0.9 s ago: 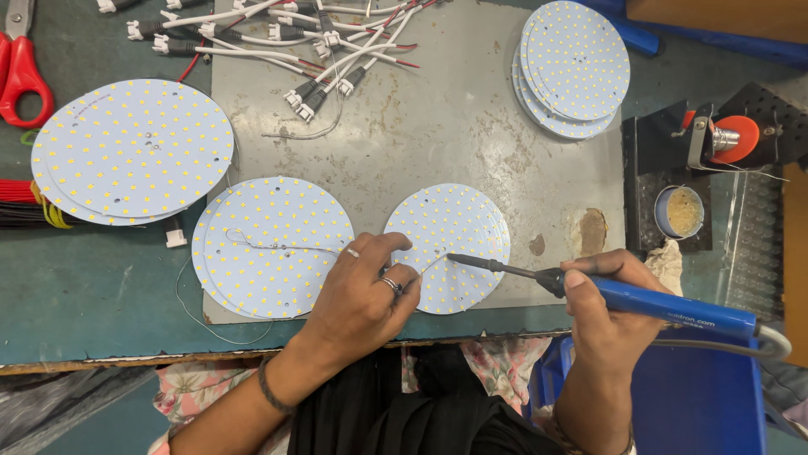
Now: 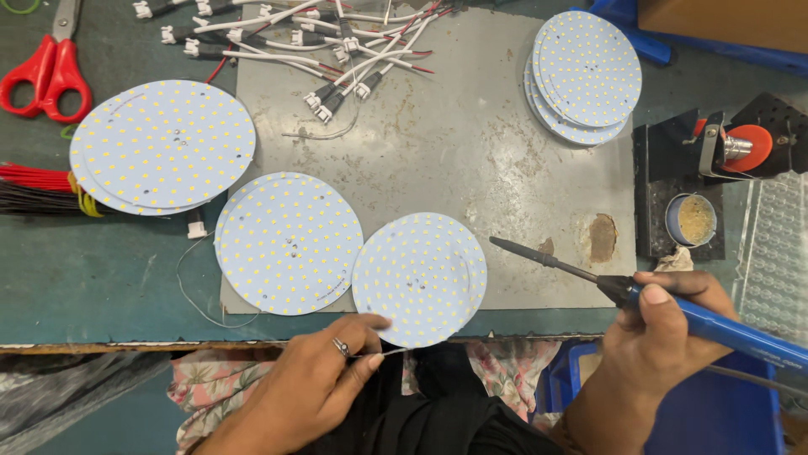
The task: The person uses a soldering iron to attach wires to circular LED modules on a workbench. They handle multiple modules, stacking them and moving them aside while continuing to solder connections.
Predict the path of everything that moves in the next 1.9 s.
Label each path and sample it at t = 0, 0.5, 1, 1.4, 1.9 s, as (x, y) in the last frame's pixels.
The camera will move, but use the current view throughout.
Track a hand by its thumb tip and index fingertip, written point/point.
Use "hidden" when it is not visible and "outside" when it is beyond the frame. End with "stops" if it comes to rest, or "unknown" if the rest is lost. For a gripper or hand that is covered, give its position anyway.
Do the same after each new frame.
blue soldering iron: (656, 301) (668, 309) (566, 289) (566, 289) (607, 289)
round white LED module: (418, 281) (419, 236) (421, 229) (396, 198) (230, 208)
thin solder wire: (379, 354) (386, 262) (393, 186) (363, 143) (174, 143)
left hand: (380, 358)/(368, 355) (365, 280)/(372, 279) (406, 212)/(377, 161) (356, 174)/(354, 135) (212, 167)/(184, 155)
right hand: (659, 289)/(667, 291) (681, 310)/(678, 303) (566, 311)/(573, 264) (561, 307)/(572, 266) (615, 301)/(617, 272)

